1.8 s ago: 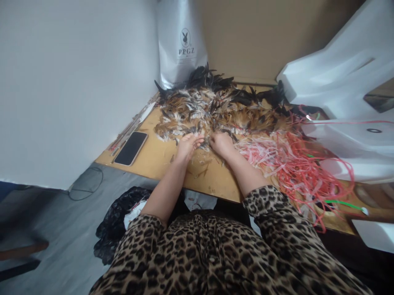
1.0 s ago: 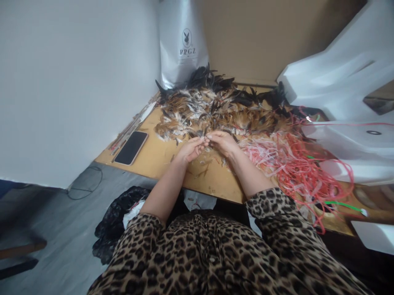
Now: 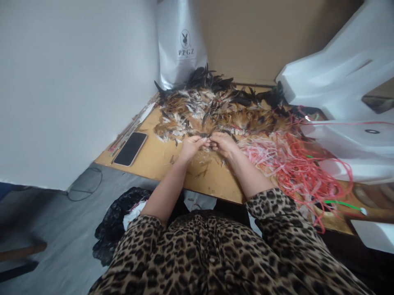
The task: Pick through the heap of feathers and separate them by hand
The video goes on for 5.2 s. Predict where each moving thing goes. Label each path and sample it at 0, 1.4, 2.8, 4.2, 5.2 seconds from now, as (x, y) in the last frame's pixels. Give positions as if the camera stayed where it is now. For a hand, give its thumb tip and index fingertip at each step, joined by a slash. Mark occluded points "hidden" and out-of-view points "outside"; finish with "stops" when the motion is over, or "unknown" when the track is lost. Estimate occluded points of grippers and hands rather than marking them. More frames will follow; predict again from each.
small bunch of brown and black feathers: (206, 133) (202, 133) (195, 131) (202, 133) (203, 133)
left hand: (207, 139)/(207, 141) (203, 138)/(203, 140) (195, 133)/(197, 133) (204, 137)/(203, 140) (206, 139)/(205, 141)

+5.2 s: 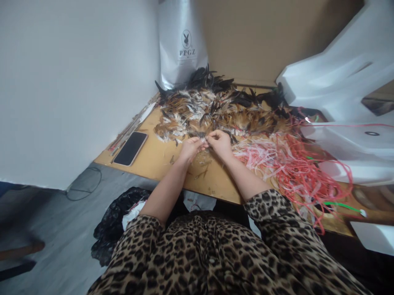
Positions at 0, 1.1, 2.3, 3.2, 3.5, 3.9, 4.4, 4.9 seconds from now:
left hand: (206, 139)/(205, 142) (206, 141)/(207, 142) (197, 133)/(198, 134) (201, 136)/(203, 137) (204, 138)/(205, 140) (206, 140)/(206, 143) (208, 140)/(207, 144) (200, 135)/(200, 137)
right hand: (207, 137)/(208, 138) (206, 137)/(209, 139) (211, 139)/(210, 140) (210, 135)/(211, 136) (206, 137)/(207, 137) (206, 138)/(208, 139) (206, 137)/(208, 139) (210, 145)/(209, 145)

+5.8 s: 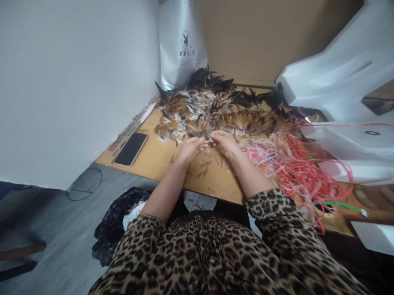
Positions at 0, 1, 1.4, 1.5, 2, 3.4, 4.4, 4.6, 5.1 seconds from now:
small bunch of brown and black feathers: (203, 134) (198, 132) (198, 132) (199, 133) (204, 133) (206, 131) (203, 133) (203, 133) (192, 130)
left hand: (204, 139)/(205, 140) (200, 136)/(201, 138) (201, 136)/(202, 138) (202, 137)/(203, 138) (205, 139)/(206, 141) (209, 142)/(209, 144) (204, 138)/(206, 139) (204, 139)/(205, 140) (190, 132)/(193, 130)
right hand: (210, 135)/(211, 135) (210, 144)/(211, 147) (210, 142)/(211, 145) (211, 137)/(212, 140) (207, 134)/(208, 136) (205, 138)/(214, 144) (204, 141)/(203, 132) (203, 141)/(203, 132) (210, 143)/(209, 145)

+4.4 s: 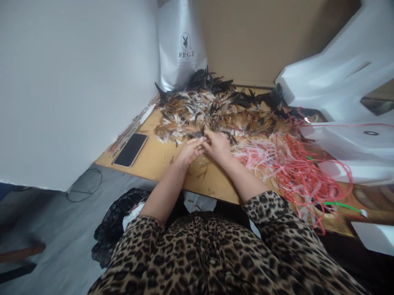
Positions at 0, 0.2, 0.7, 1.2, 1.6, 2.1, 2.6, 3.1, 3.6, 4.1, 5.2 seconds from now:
small bunch of brown and black feathers: (203, 134) (203, 134) (191, 131) (192, 131) (199, 132) (201, 129) (207, 129) (207, 130) (186, 125) (192, 128) (207, 130)
left hand: (203, 139)/(205, 139) (203, 140)/(205, 140) (190, 133)/(192, 131) (191, 132)/(194, 131) (198, 136)/(200, 136) (202, 137)/(203, 139) (205, 138)/(205, 141) (204, 138)/(204, 143) (189, 130)/(190, 131) (195, 134)/(197, 134) (206, 139)/(205, 143)
right hand: (203, 142)/(203, 133) (203, 142)/(203, 133) (209, 144)/(209, 145) (211, 140)/(209, 142) (206, 138)/(204, 139) (203, 140)/(202, 142) (206, 136)/(208, 137) (206, 136)/(207, 138) (203, 148)/(203, 149) (208, 136)/(208, 137) (204, 136)/(208, 140)

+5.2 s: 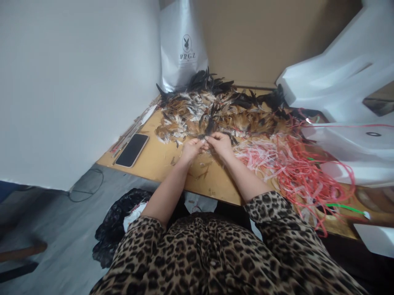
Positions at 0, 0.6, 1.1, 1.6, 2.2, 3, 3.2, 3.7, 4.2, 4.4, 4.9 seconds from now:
small bunch of brown and black feathers: (208, 130) (208, 130) (202, 129) (197, 129) (198, 129) (201, 131) (201, 130) (205, 131) (202, 130) (203, 130) (205, 131)
thin pink plastic string: hidden hidden hidden hidden hidden (238, 155) (240, 144) (221, 136) (213, 137) (214, 137) (217, 138)
left hand: (207, 140)/(206, 144) (208, 141)/(208, 145) (204, 139)/(205, 141) (199, 136)/(200, 138) (200, 137)/(202, 138) (203, 139)/(204, 140) (203, 139)/(204, 140) (207, 143)/(209, 143) stops
right hand: (205, 137)/(209, 141) (206, 137)/(209, 140) (206, 136)/(207, 137) (202, 142)/(203, 143) (223, 136)/(221, 137) (237, 161)/(241, 161) (239, 146)/(241, 148) (222, 132)/(224, 135) (219, 131)/(219, 135) (223, 130)/(223, 134) (228, 126)/(231, 133)

